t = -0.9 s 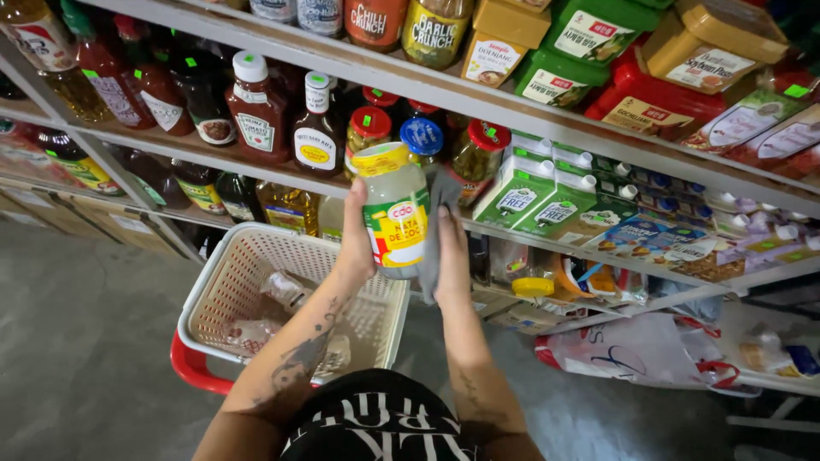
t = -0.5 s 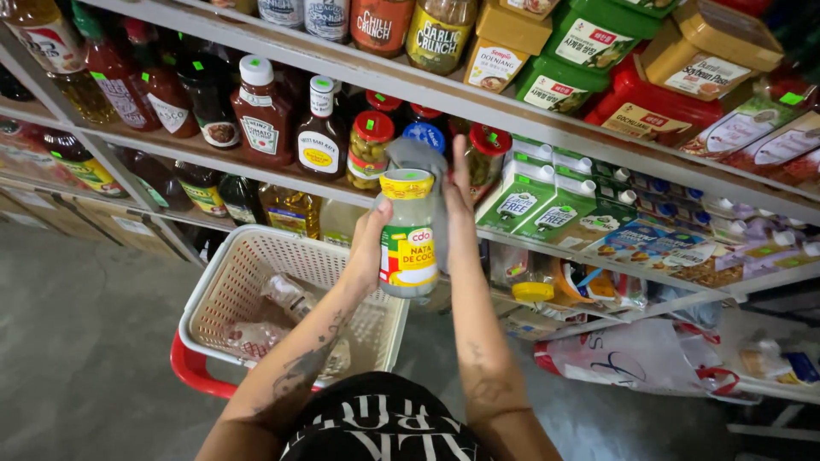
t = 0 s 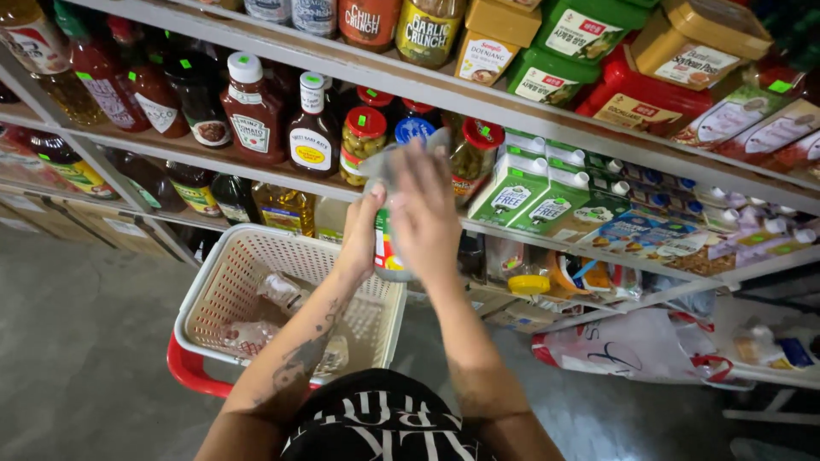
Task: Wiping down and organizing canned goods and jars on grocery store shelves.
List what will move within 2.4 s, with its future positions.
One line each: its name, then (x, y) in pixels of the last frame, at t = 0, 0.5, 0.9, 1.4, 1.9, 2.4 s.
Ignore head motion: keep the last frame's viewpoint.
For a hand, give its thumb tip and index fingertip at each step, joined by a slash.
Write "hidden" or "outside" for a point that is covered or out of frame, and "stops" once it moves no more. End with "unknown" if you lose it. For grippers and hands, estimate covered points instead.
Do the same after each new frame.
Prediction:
nata de coco jar with yellow lid: (391, 237) (386, 198) (677, 52) hidden outside outside
gray cleaning cloth: (391, 169) (449, 260) (574, 133) outside outside outside
left hand: (374, 194)/(395, 192) (351, 176)/(375, 159) (673, 75)/outside unknown
right hand: (390, 203)/(399, 160) (446, 247)/(463, 201) (547, 161)/(640, 57) unknown

